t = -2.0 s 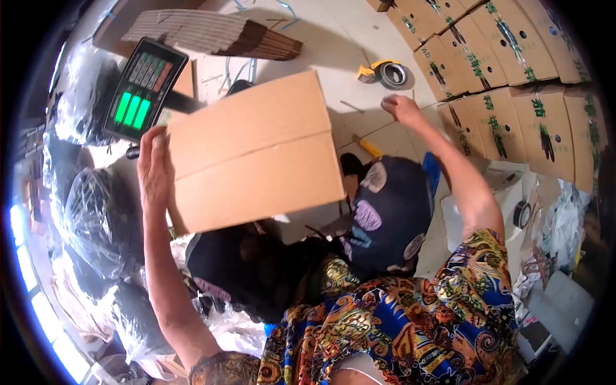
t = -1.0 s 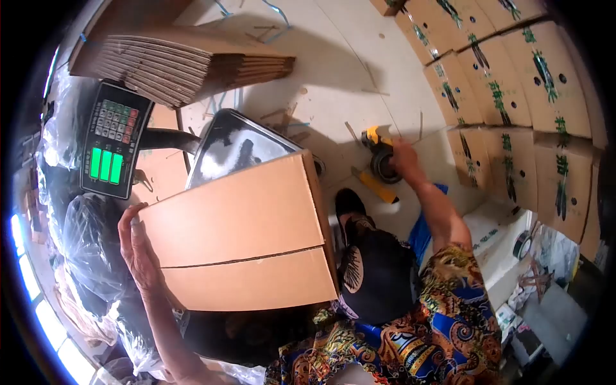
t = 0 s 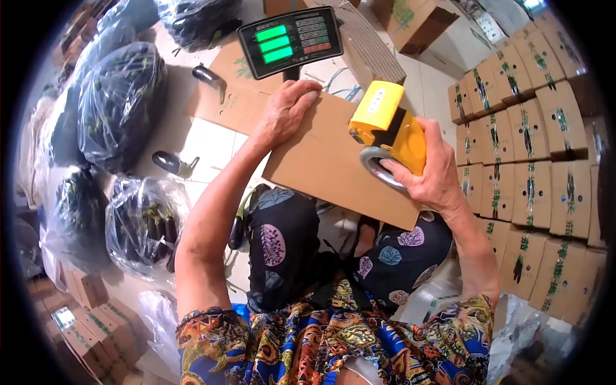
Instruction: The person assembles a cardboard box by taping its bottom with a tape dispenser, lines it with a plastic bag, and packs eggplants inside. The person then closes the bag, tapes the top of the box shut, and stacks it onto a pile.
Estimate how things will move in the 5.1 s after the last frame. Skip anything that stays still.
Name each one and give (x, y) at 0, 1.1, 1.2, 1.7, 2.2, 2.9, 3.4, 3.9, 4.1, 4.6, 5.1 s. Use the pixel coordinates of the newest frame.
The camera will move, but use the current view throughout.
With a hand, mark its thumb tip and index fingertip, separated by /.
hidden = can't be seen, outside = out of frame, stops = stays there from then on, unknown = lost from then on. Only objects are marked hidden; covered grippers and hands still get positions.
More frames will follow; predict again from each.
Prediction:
brown cardboard box: (337, 162) (312, 172) (312, 172) (312, 172) (326, 160) (335, 163) (324, 159) (413, 192) (406, 193) (414, 182) (423, 170)
yellow tape dispenser: (390, 135) (370, 133) (355, 133) (348, 137) (341, 133) (344, 132) (353, 135) (394, 153) (438, 178) (449, 199) (432, 202)
left hand: (314, 93)/(318, 88) (332, 104)/(333, 114) (314, 105)/(314, 115) (224, 107)/(228, 115) (286, 130)/(284, 134) (293, 116)/(302, 120) (295, 102)/(304, 111) (320, 92)/(317, 76) (317, 98)/(319, 84) unknown
right hand: (385, 163)/(411, 123) (376, 168)/(394, 120) (367, 169)/(384, 116) (368, 167)/(378, 121) (363, 161)/(370, 119) (365, 162)/(373, 121) (372, 164)/(381, 123) (388, 169)/(398, 144) (421, 197)/(433, 161) (444, 217)/(460, 187) (424, 217)/(440, 195)

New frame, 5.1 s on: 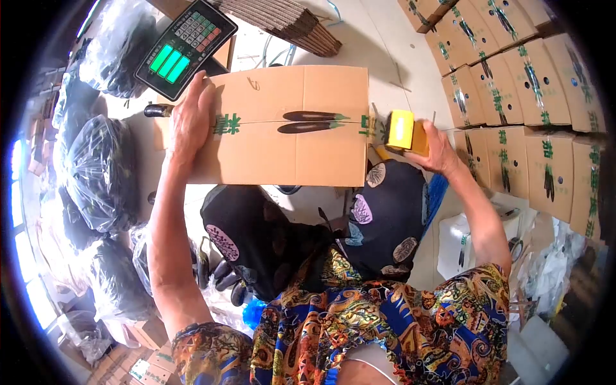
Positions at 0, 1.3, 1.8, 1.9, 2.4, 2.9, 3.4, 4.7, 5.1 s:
brown cardboard box: (281, 125) (294, 114) (265, 125) (256, 125) (273, 201) (257, 155) (274, 159) (270, 128) (270, 128)
blue plastic bag: hidden hidden hidden hidden hidden hidden hidden (418, 216) (446, 220)
left hand: (208, 87)/(201, 72) (203, 84)/(199, 73) (170, 99)/(177, 107) (155, 112)/(173, 118) (151, 131)/(178, 118) (226, 137)/(228, 123) (207, 150)/(217, 152) (172, 181)/(174, 179) (191, 116)/(194, 103)
right hand: (407, 153)/(417, 121) (391, 78)/(382, 71) (331, 115)/(330, 104) (327, 110)/(321, 105) (295, 218)/(301, 204) (273, 222)/(259, 200) (346, 115)/(353, 102) (418, 226)/(420, 229) (446, 227)/(447, 230)

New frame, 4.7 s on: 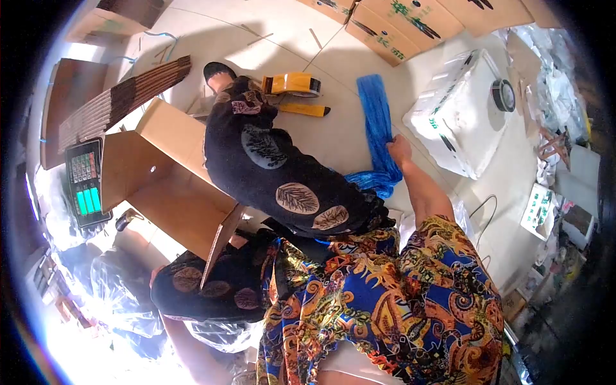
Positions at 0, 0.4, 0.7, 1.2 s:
blue plastic bag: (380, 130) (401, 117) (389, 122) (238, 136)
left hand: (157, 266)/(159, 262) (102, 243)/(101, 230) (295, 213)/(270, 140) (188, 221)/(190, 192)
right hand: (387, 139)/(392, 139) (406, 125)/(411, 126) (416, 105)/(415, 98) unknown

